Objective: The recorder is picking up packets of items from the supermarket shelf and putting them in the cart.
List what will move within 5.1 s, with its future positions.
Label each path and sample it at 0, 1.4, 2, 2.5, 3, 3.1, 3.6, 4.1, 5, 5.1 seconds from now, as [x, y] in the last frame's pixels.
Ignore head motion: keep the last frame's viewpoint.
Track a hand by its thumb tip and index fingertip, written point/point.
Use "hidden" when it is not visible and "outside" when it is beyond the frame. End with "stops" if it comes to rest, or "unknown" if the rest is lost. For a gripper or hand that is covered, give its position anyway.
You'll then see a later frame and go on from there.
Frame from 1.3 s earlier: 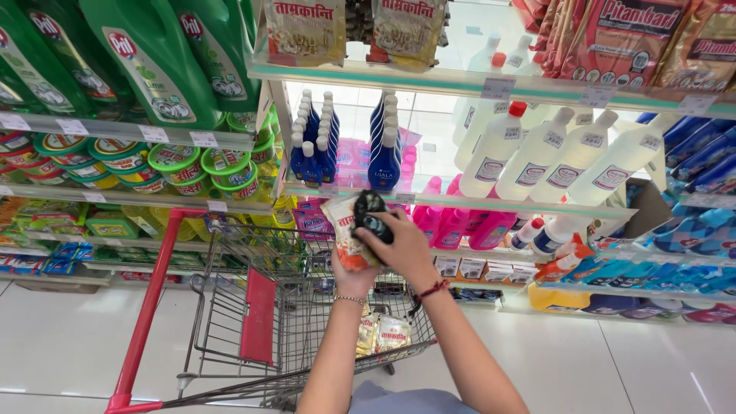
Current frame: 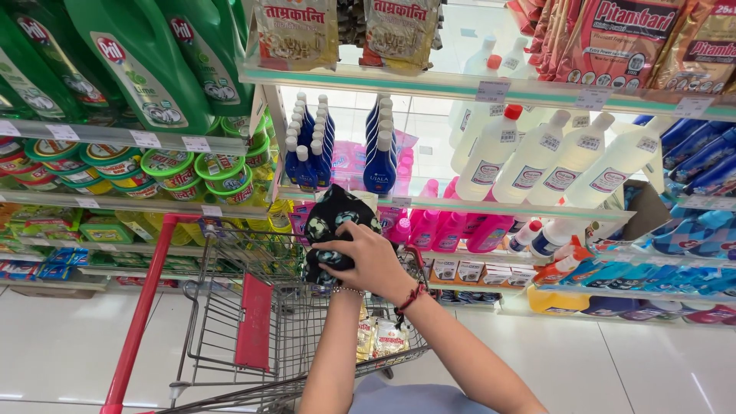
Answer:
black floral cloth: [333, 230] [367, 188] [363, 207] [344, 230] [344, 235] [358, 252] [363, 267] [369, 325] stops
white and gold powder packet: [351, 224] [357, 228] [361, 239] [342, 242] [345, 220] [349, 218] [350, 233] [355, 274] outside outside
left hand: [330, 237]/[345, 216] [323, 214]/[356, 197] [318, 222]/[349, 207] [320, 231]/[346, 218] [314, 229]/[340, 215] [319, 234]/[343, 223] [324, 250]/[340, 239] [352, 266]/[322, 257] [420, 11]/outside [416, 12]/outside
right hand: [326, 257]/[320, 236] [363, 203]/[365, 177] [354, 220]/[362, 199] [334, 239]/[343, 216] [343, 244]/[339, 218] [344, 251]/[341, 226] [349, 264]/[348, 243] [365, 279]/[363, 266] [465, 9]/outside [464, 13]/outside

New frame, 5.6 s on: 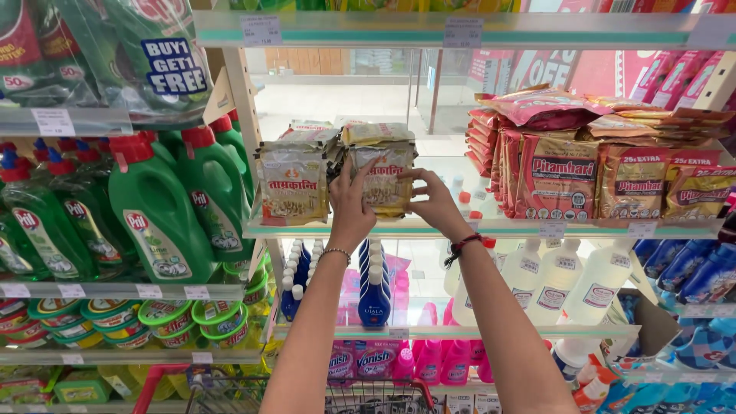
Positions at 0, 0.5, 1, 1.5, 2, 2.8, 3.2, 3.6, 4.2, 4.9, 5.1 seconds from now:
white and gold powder packet: [381, 178] [379, 186] [335, 248] stops
white and gold powder packet: outside outside outside outside outside [320, 408] [301, 413] outside outside outside outside
left hand: [361, 206]/[375, 162] [362, 206]/[364, 156] [378, 264]/[380, 240] outside outside outside outside outside outside/[344, 407] [310, 406]/[330, 388] [287, 412]/[311, 388]
right hand: [405, 209]/[399, 177] [405, 204]/[402, 176] [412, 234]/[415, 224] outside outside outside outside outside outside/[344, 387] [308, 404]/[338, 363] outside/[295, 398]

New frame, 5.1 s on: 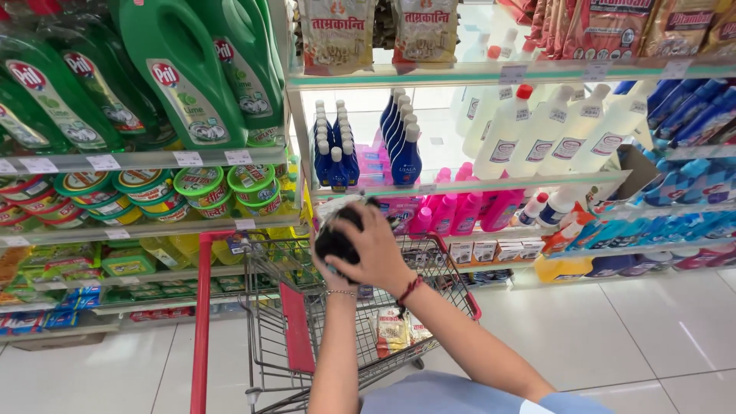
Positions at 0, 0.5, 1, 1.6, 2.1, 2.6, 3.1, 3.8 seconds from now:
black floral cloth: [340, 239] [361, 234] [377, 216] [377, 252] [412, 266] [358, 235] [343, 238] [389, 235]
white and gold powder packet: [336, 230] [355, 252] [375, 255] [366, 264] [379, 237] [349, 262] [342, 256] [372, 249]
left hand: [314, 235]/[334, 216] [321, 227]/[352, 203] [334, 229]/[359, 215] [334, 245]/[348, 233] [321, 230]/[335, 214] [323, 232]/[340, 217] [330, 245]/[339, 227] [343, 235]/[374, 223]
right hand: [331, 251]/[339, 216] [349, 224]/[346, 208] [367, 219]/[368, 208] [362, 243]/[367, 227] [400, 225]/[390, 225] [345, 257]/[338, 238] [333, 261]/[328, 247] [374, 227]/[368, 215]

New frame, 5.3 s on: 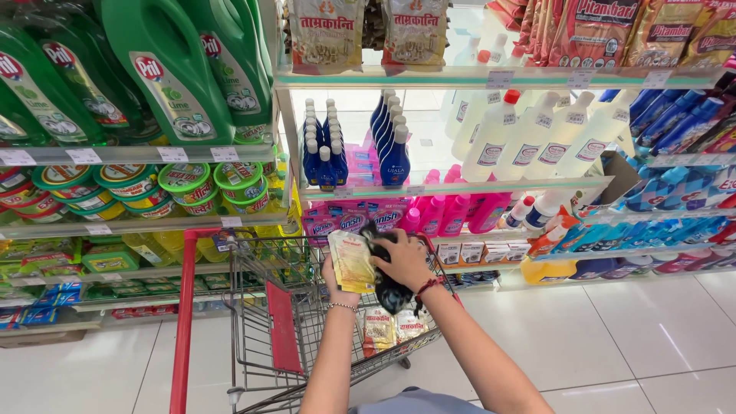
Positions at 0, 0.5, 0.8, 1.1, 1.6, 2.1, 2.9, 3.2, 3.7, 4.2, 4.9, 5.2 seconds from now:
black floral cloth: [389, 276] [391, 309] [391, 309] [391, 309] [391, 309] [391, 309] [381, 312] [378, 309] [364, 273] [410, 279] [393, 239] [420, 291]
white and gold powder packet: [352, 262] [377, 168] [419, 12] [417, 2] [413, 17] [416, 92] stops
white and gold powder packet: [378, 330] [378, 330] [378, 330] [378, 330] [378, 330] [378, 330] [364, 336] [365, 332] [355, 311] [374, 293] [358, 278] [352, 241]
left hand: [331, 249]/[345, 238] [366, 164]/[336, 141] [390, 66]/[404, 31] [379, 48]/[404, 12] [381, 61]/[384, 38] [362, 209]/[369, 201] [364, 345]/[355, 329] [373, 338]/[364, 331] [338, 293]/[364, 290] [358, 294]/[363, 283] [337, 273]/[351, 253] [338, 240]/[346, 221]
right hand: [371, 257]/[373, 241] [390, 189]/[386, 168] [424, 55]/[428, 24] [420, 37]/[427, 11] [416, 58]/[434, 17] [395, 201]/[397, 193] [393, 341]/[366, 314] [388, 323]/[376, 311] [353, 298]/[354, 280] [402, 273]/[399, 261] [373, 249]/[380, 232] [384, 228]/[384, 227]

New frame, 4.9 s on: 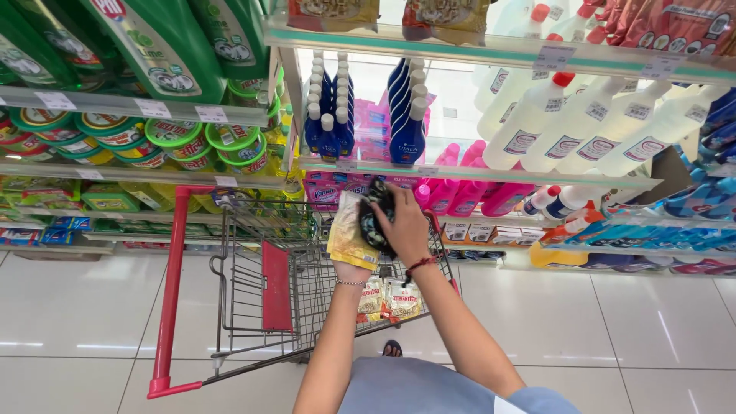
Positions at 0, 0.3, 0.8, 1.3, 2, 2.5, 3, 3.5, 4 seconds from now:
black floral cloth: [377, 216] [397, 278] [397, 278] [397, 278] [397, 278] [397, 278] [347, 211] [360, 226] [333, 207]
white and gold powder packet: [353, 232] [348, 198] outside outside hidden hidden hidden hidden hidden
white and gold powder packet: [370, 300] [370, 300] [370, 300] [370, 300] [370, 300] [370, 300] [370, 300] [362, 266] [360, 267]
left hand: [335, 223]/[351, 204] [336, 191]/[347, 171] outside outside [373, 161]/[387, 149] [353, 276]/[349, 262] [365, 279]/[349, 266] [368, 270]/[349, 267] [354, 241]/[370, 242]
right hand: [371, 205]/[381, 188] [385, 185]/[387, 182] outside outside [434, 165]/[431, 169] [381, 268]/[393, 239] [389, 263]/[382, 239] [393, 270]/[384, 254] [363, 255]/[363, 240]

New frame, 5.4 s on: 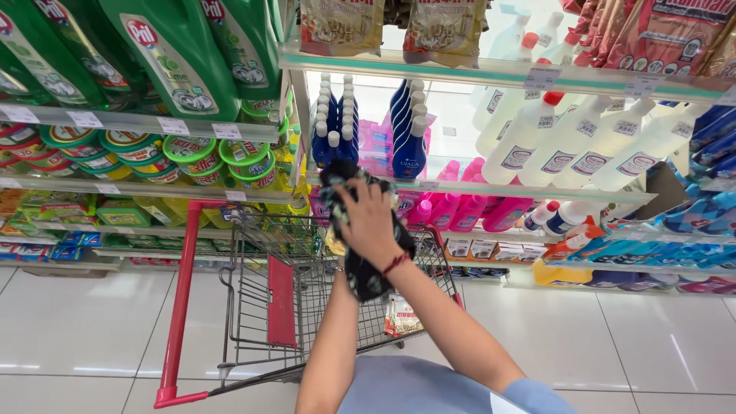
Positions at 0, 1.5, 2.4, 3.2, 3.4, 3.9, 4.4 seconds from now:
black floral cloth: [362, 236] [380, 304] [380, 304] [386, 274] [390, 278] [412, 301] [410, 304]
white and gold powder packet: [340, 236] outside outside hidden hidden hidden hidden
white and gold powder packet: [403, 316] [403, 316] [403, 316] [403, 316] [403, 316] [391, 294] [391, 304]
left hand: [337, 216]/[347, 192] [401, 68]/outside outside [372, 304]/[365, 286] [386, 288]/[384, 285] [391, 298]/[376, 283] [396, 301]/[383, 293]
right hand: [342, 220]/[337, 182] outside outside [379, 305]/[382, 257] [383, 285]/[377, 268] [402, 304]/[419, 294] [400, 303]/[410, 293]

